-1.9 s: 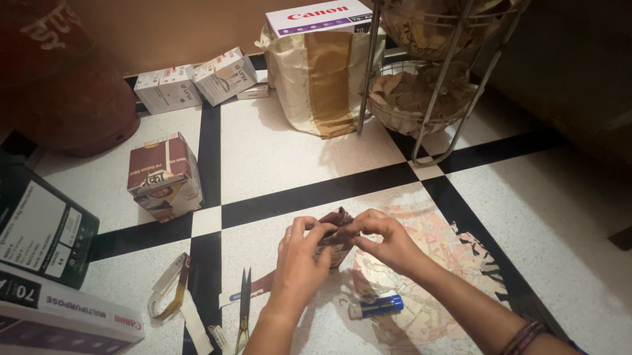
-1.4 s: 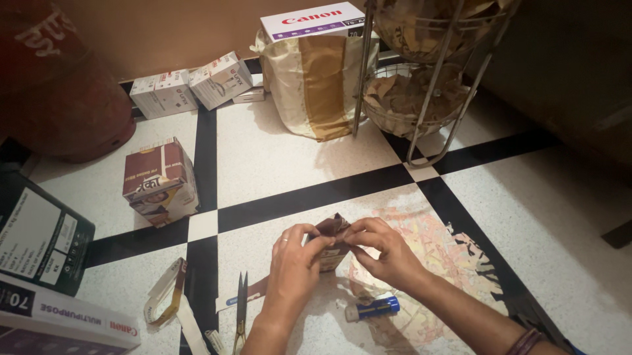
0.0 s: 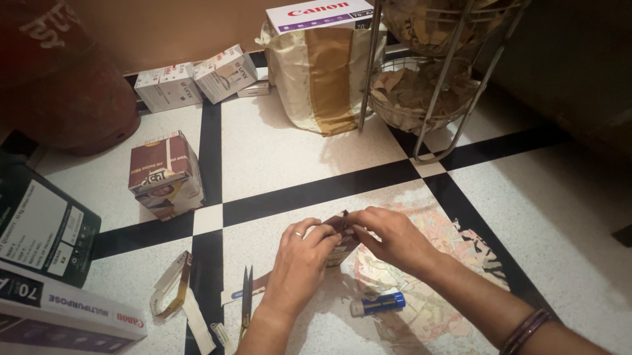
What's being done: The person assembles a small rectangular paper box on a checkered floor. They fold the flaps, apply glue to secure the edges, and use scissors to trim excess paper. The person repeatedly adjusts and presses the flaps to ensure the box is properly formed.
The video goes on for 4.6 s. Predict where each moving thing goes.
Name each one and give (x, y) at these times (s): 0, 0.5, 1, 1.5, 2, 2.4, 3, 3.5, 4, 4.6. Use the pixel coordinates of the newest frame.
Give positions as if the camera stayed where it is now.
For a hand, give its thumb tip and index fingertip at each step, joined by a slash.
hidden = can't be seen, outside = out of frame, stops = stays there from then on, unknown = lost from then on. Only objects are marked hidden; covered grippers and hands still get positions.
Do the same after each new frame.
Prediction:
left hand: (324, 250)/(336, 236) (320, 250)/(337, 235) (321, 251)/(336, 237) (318, 254)/(337, 238) (319, 252)/(336, 240) (322, 256)/(337, 239) (329, 248)/(339, 236) (336, 247)/(335, 237) (330, 244)/(334, 234) (330, 224)/(330, 216)
right hand: (353, 233)/(348, 219) (355, 233)/(352, 226) (354, 230)/(350, 220) (354, 234)/(345, 219) (351, 236)/(339, 222) (354, 227)/(349, 224) (345, 227)/(346, 223) (356, 227)/(353, 220) (350, 248)/(342, 237) (346, 248)/(339, 241)

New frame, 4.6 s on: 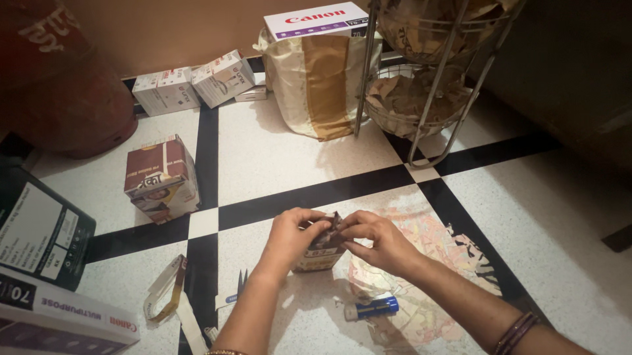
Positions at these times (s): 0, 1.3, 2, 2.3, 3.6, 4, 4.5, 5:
small oblong box wrapped in maroon and yellow newspaper: (322, 247) (318, 247) (324, 246) (323, 246) (325, 247) (323, 243) (327, 237) (319, 229)
left hand: (325, 225)/(325, 217) (333, 204)/(333, 203) (324, 228)/(330, 218) (321, 229)/(329, 221) (318, 237)/(326, 232) (312, 218)/(308, 207) (324, 255)/(314, 211) (313, 223)/(303, 214)
right hand: (341, 249)/(334, 242) (340, 246)/(334, 239) (339, 244)/(334, 236) (339, 243)/(338, 235) (341, 248)/(334, 232) (344, 247)/(340, 224) (357, 247)/(340, 218) (348, 239)/(348, 206)

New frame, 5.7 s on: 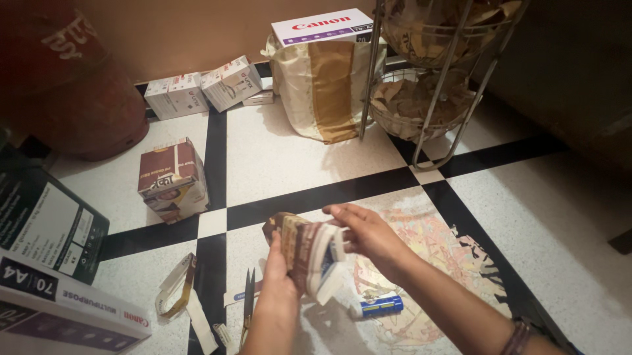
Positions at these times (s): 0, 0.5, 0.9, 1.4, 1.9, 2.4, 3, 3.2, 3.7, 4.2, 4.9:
small oblong box wrapped in maroon and yellow newspaper: (306, 254) (278, 244) (280, 216) (281, 222) (283, 219) (282, 217) (251, 203) (250, 202) (249, 198) (251, 198) (256, 191)
left hand: (274, 229)/(297, 225) (270, 223)/(289, 223) (253, 212)/(285, 206) (249, 205)/(284, 200) (253, 206)/(286, 199) (250, 207)/(284, 199) (230, 196)/(252, 181) (221, 191)/(247, 176) (195, 188)/(237, 165) (205, 190)/(251, 171) (210, 183)/(273, 169)
right hand: (334, 209)/(323, 215) (301, 266)/(308, 216) (321, 262)/(303, 230) (315, 250)/(311, 212) (315, 252)/(310, 219) (317, 246)/(310, 214) (325, 237)/(319, 233) (329, 228)/(314, 230) (321, 224)/(305, 226) (340, 218)/(303, 230) (350, 216)/(310, 230)

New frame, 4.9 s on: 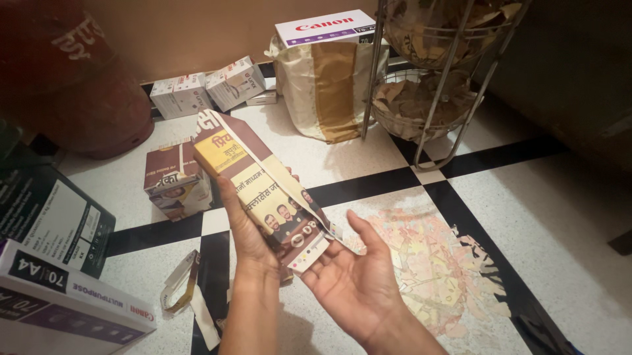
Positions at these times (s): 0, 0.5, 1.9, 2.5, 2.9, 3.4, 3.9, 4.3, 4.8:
small oblong box wrapped in maroon and yellow newspaper: (259, 189) (285, 195) (286, 181) (310, 205) (323, 202) (331, 202) (329, 207) (330, 208) (324, 212)
left hand: (215, 182)/(275, 168) (273, 184)/(273, 175) (296, 194)/(298, 185) (231, 194)/(234, 183) (260, 203)/(264, 187) (254, 199)/(262, 191) (263, 210)/(276, 230) (260, 219)/(270, 223) (238, 209)/(259, 221)
right hand: (351, 216)/(311, 229) (326, 228)/(324, 224) (338, 218)/(337, 214) (364, 213)/(358, 206) (374, 205)/(368, 203) (384, 202)/(376, 197) (388, 196)/(382, 190) stops

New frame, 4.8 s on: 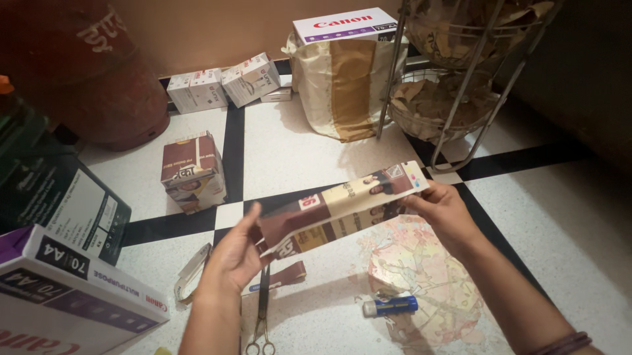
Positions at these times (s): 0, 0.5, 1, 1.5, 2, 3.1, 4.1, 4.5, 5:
small oblong box wrapped in maroon and yellow newspaper: (341, 211) (298, 207) (274, 208) (275, 205) (299, 232) (308, 243) (315, 243) (311, 243) (305, 236)
left hand: (256, 204)/(275, 217) (275, 202)/(271, 194) (266, 198)/(263, 196) (271, 198)/(273, 196) (212, 233)/(280, 217) (323, 192)/(348, 212) (327, 195)/(349, 215) (323, 197)/(345, 217) (320, 186)/(339, 206)
right hand: (405, 199)/(397, 193) (360, 220)/(353, 222) (359, 236)/(343, 236) (342, 219)/(331, 222) (369, 200)/(363, 205) (340, 131)/(327, 163) (340, 126)/(334, 162) (335, 130)/(326, 159) (364, 122)/(366, 126)

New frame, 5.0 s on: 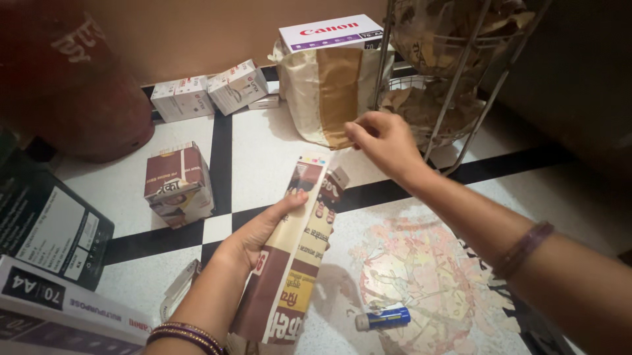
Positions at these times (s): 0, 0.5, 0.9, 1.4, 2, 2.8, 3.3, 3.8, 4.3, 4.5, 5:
small oblong box wrapped in maroon and yellow newspaper: (291, 247) (288, 258) (292, 269) (291, 260) (313, 245) (308, 209) (318, 221) (328, 239) (327, 238) (327, 235) (327, 240)
left hand: (305, 195)/(326, 214) (311, 217)/(326, 224) (321, 243)/(323, 245) (319, 254)/(307, 252) (295, 259)/(290, 242) (305, 197)/(300, 186) (322, 238)/(313, 213) (337, 251)/(324, 224) (316, 242)/(320, 222) (296, 225)/(324, 212) (304, 217)/(326, 205)
right hand: (349, 129)/(351, 133) (330, 209)/(301, 174) (333, 232)/(320, 209) (335, 232)/(340, 220) (349, 251)/(356, 228) (328, 249)/(323, 235) (351, 209)/(336, 199) (348, 213)/(343, 221) (342, 215)/(341, 221) (342, 205)/(341, 215) (341, 206)/(341, 217)

